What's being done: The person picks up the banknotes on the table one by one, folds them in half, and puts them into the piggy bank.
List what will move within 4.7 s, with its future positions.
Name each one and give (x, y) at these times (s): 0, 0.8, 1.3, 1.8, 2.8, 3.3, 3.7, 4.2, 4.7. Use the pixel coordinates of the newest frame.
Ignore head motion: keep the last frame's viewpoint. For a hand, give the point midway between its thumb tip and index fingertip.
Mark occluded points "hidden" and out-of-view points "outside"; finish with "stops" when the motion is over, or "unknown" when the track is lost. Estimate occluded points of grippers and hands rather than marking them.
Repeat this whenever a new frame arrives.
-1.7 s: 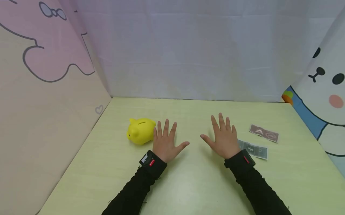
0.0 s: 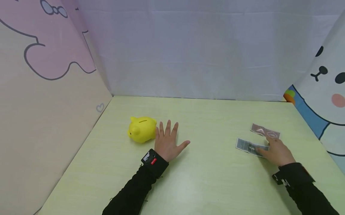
gray-green banknote: (252, 148) (254, 149) (254, 149) (253, 150) (246, 146) (240, 142) (231, 140) (220, 135) (210, 132)
left hand: (183, 132) (203, 136) (220, 140) (229, 142) (229, 142) (225, 138) (217, 136) (206, 130) (196, 128)
right hand: (261, 143) (261, 148) (261, 149) (261, 148) (255, 141) (251, 136) (243, 135) (233, 131) (223, 129)

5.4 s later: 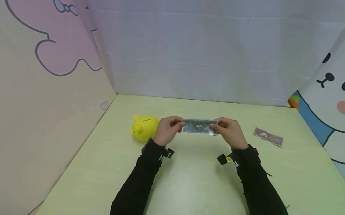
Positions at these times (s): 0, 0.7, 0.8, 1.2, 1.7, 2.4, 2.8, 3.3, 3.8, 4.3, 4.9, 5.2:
left hand: (184, 124) (180, 122) (181, 122) (182, 119) (182, 118) (188, 121) (192, 122) (196, 126) stops

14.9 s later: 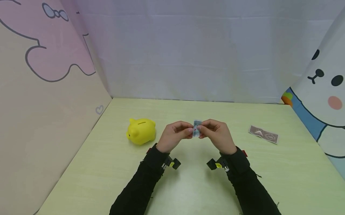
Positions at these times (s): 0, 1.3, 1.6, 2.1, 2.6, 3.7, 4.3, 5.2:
left hand: (193, 129) (195, 132) (195, 132) (195, 133) (196, 135) (198, 137) (197, 136) (195, 134)

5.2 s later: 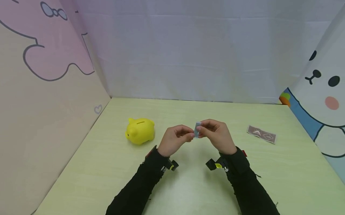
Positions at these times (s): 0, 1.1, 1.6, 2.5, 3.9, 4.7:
yellow piggy bank: (140, 131) (140, 131) (140, 131) (142, 130) (155, 132) (169, 136)
left hand: (193, 134) (145, 117) (137, 120) (137, 123) (153, 127) (167, 132)

